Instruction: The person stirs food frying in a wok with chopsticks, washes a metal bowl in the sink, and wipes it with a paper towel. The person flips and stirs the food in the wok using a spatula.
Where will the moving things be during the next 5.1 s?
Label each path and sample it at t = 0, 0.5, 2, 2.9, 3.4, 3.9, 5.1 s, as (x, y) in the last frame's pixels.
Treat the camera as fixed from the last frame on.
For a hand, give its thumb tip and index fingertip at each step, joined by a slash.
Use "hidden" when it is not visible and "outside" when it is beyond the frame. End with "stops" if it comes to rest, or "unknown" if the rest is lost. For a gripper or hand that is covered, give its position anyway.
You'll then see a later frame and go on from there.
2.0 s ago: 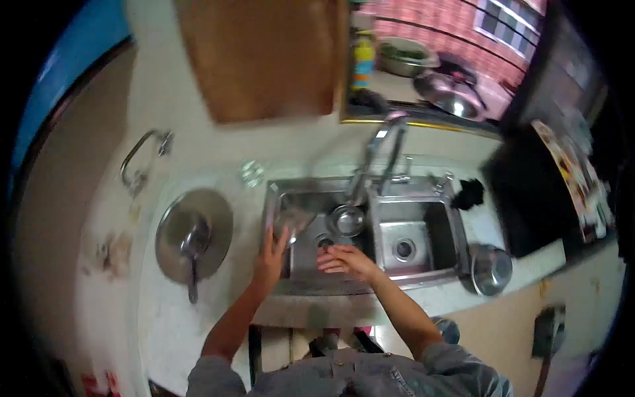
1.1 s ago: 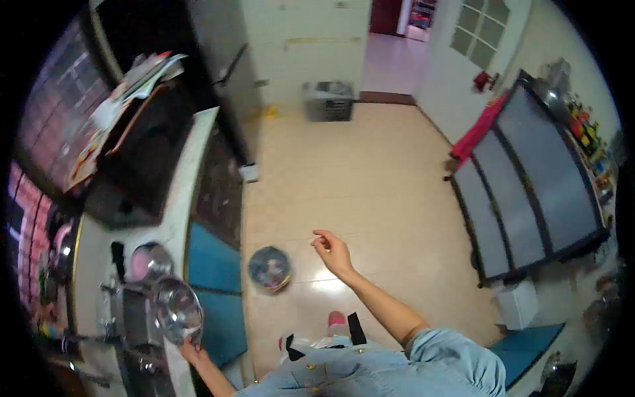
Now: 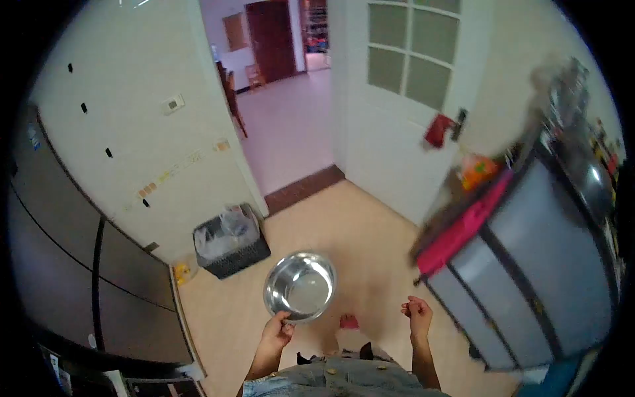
stainless steel bowl: (301, 287) (263, 144) (244, 67) (234, 51) (208, 82) (202, 99) (198, 93)
left hand: (288, 311)/(287, 312) (256, 171)/(258, 172) (244, 77)/(244, 80) (236, 62)/(236, 63) (211, 85)/(210, 86) (208, 99)/(207, 101) (188, 74)/(187, 76)
right hand: (410, 300)/(408, 297) (282, 127)/(281, 125) (248, 66)/(248, 66) (239, 52)/(238, 52) (225, 57)/(224, 58) (204, 71)/(204, 72) (187, 73)/(187, 74)

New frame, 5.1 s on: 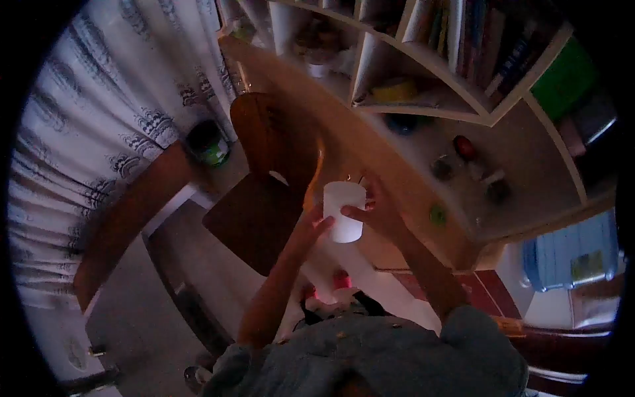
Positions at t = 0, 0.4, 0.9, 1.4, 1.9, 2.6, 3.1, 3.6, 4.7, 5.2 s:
stainless steel bowl: (196, 379) (196, 379) (196, 379) (196, 379) (196, 379) (196, 379) (196, 379) (196, 379) outside hidden
white paper roll: (343, 211) (330, 232) (342, 257) (334, 269) (369, 206) (416, 145) (416, 145) (416, 145) hidden hidden
white paper towel sheet: hidden hidden hidden hidden (417, 245) (431, 221) (271, 268) (207, 369) outside outside
left hand: (335, 218)/(337, 204) (309, 231)/(329, 225) (308, 222)/(343, 218) (335, 231)/(351, 241) (376, 175)/(376, 181) (427, 160)/(405, 134) (265, 291)/(264, 285) (208, 374)/(213, 366) outside outside
right hand: (345, 210)/(362, 176) (343, 232)/(351, 230) (342, 216)/(340, 205) (384, 284)/(385, 264) (450, 225)/(440, 230) (429, 209)/(426, 209) (264, 232)/(264, 229) (206, 380)/(202, 369) outside outside

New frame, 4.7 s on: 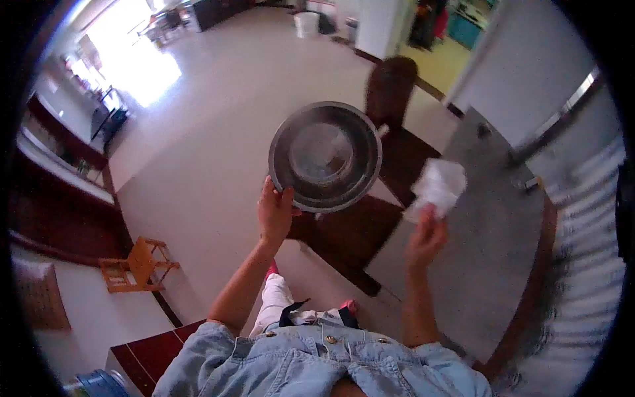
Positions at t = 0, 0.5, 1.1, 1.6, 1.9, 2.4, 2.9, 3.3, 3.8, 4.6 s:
stainless steel bowl: (324, 157) (162, 97) (236, 31) (309, 18) (358, 17) (400, 14) (420, 13) (431, 13) (440, 12) (458, 18)
white paper towel sheet: (437, 190) (167, 119) (247, 44) (312, 29) (356, 19) (403, 20) (421, 11) (431, 16) (437, 13) (458, 21)
left hand: (291, 187)/(287, 180) (151, 129)/(151, 127) (219, 43)/(219, 43) (298, 15)/(302, 15) (347, 18)/(347, 22) (391, 8)/(395, 10) (418, 8)/(422, 10) (427, 9)/(428, 11) (435, 8)/(434, 10) (455, 14)/(455, 15)
right hand: (422, 211)/(424, 205) (161, 145)/(162, 134) (246, 55)/(244, 51) (312, 34)/(311, 30) (351, 21)/(352, 20) (402, 23)/(402, 21) (426, 13)/(422, 11) (431, 17)/(431, 18) (437, 13)/(437, 13) (459, 21)/(460, 22)

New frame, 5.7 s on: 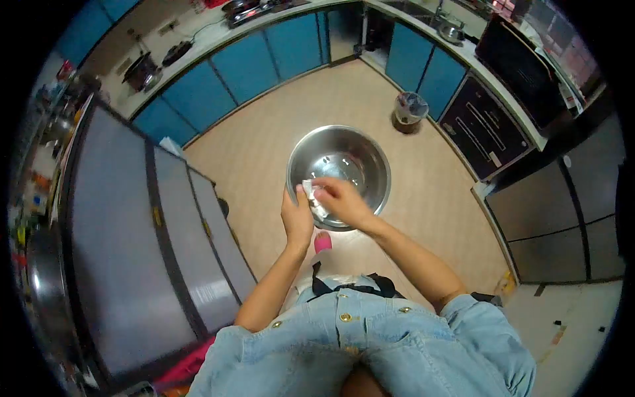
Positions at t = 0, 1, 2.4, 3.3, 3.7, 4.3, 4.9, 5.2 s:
stainless steel bowl: (338, 177) (353, 36) outside (377, 7) (384, 9) outside stops
white paper towel sheet: (315, 198) (339, 46) outside (389, 7) (375, 4) (395, 5) outside outside
left hand: (300, 187)/(300, 182) (335, 36)/(332, 38) outside (368, 5)/(366, 7) (374, 6)/(376, 10) outside stops
right hand: (320, 195)/(316, 192) (338, 48)/(337, 50) outside (389, 6)/(386, 9) (377, 8)/(378, 3) (399, 4)/(394, 7) outside (376, 6)/outside

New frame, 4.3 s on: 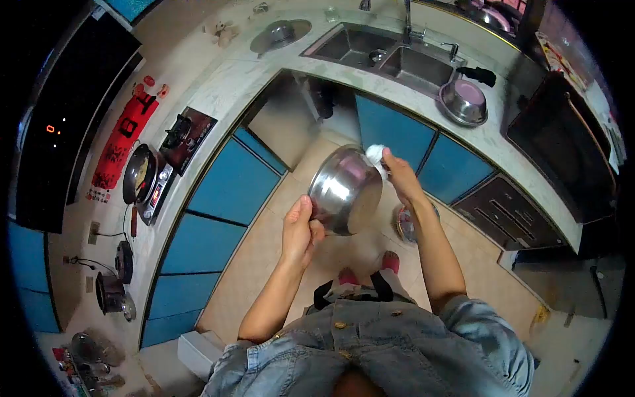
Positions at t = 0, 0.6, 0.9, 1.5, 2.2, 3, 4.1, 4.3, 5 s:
stainless steel bowl: (345, 191) (342, 178) (336, 191) (318, 169) (322, 155) (311, 168) (330, 164) (321, 178) (338, 167)
white paper towel sheet: (375, 156) (320, 188) (327, 218) (323, 130) (367, 174) (386, 180) (296, 185) (327, 139) (319, 176)
left hand: (303, 196)/(320, 201) (299, 187)/(313, 191) (297, 189)/(313, 194) (267, 177)/(289, 180) (276, 181)/(275, 183) (258, 192)/(263, 192) (275, 192)/(296, 188) (275, 197)/(295, 198) (281, 194)/(305, 192)
right hand: (385, 152)/(374, 163) (324, 222)/(319, 200) (343, 242)/(330, 229) (331, 151)/(322, 137) (358, 204)/(368, 172) (377, 199)/(375, 190) (300, 224)/(304, 189) (326, 183)/(331, 150) (314, 212)/(317, 193)

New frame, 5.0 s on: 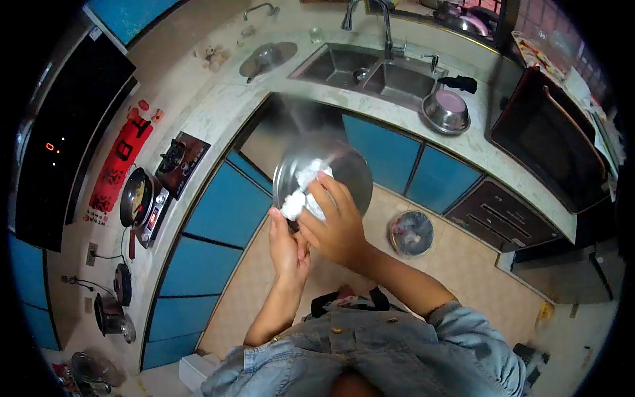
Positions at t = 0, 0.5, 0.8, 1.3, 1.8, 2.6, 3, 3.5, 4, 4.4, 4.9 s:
stainless steel bowl: (323, 183) (316, 193) (325, 188) (346, 179) (344, 191) (356, 191) (346, 209) (342, 184) (331, 175) (323, 177) (359, 195)
white paper towel sheet: (306, 192) (345, 150) (397, 181) (328, 198) (374, 141) (405, 162) (374, 173) (404, 180) (363, 217) (399, 210) (423, 190)
left hand: (272, 210)/(294, 208) (266, 214)/(285, 215) (268, 214)/(290, 214) (295, 205)/(316, 210) (278, 213)/(305, 211) (286, 199)/(310, 201) (306, 181)/(313, 196) (278, 185)/(298, 178) (282, 192)/(303, 182) (320, 201)/(307, 200) (340, 244)/(343, 241)
right hand: (303, 225)/(304, 207) (353, 167)/(346, 161) (397, 182)/(398, 174) (339, 216)/(342, 205) (379, 147)/(374, 146) (410, 169)/(406, 167) (379, 173)/(372, 158) (403, 188)/(390, 184) (361, 218)/(350, 217) (400, 210)/(391, 210) (425, 188)/(414, 185)

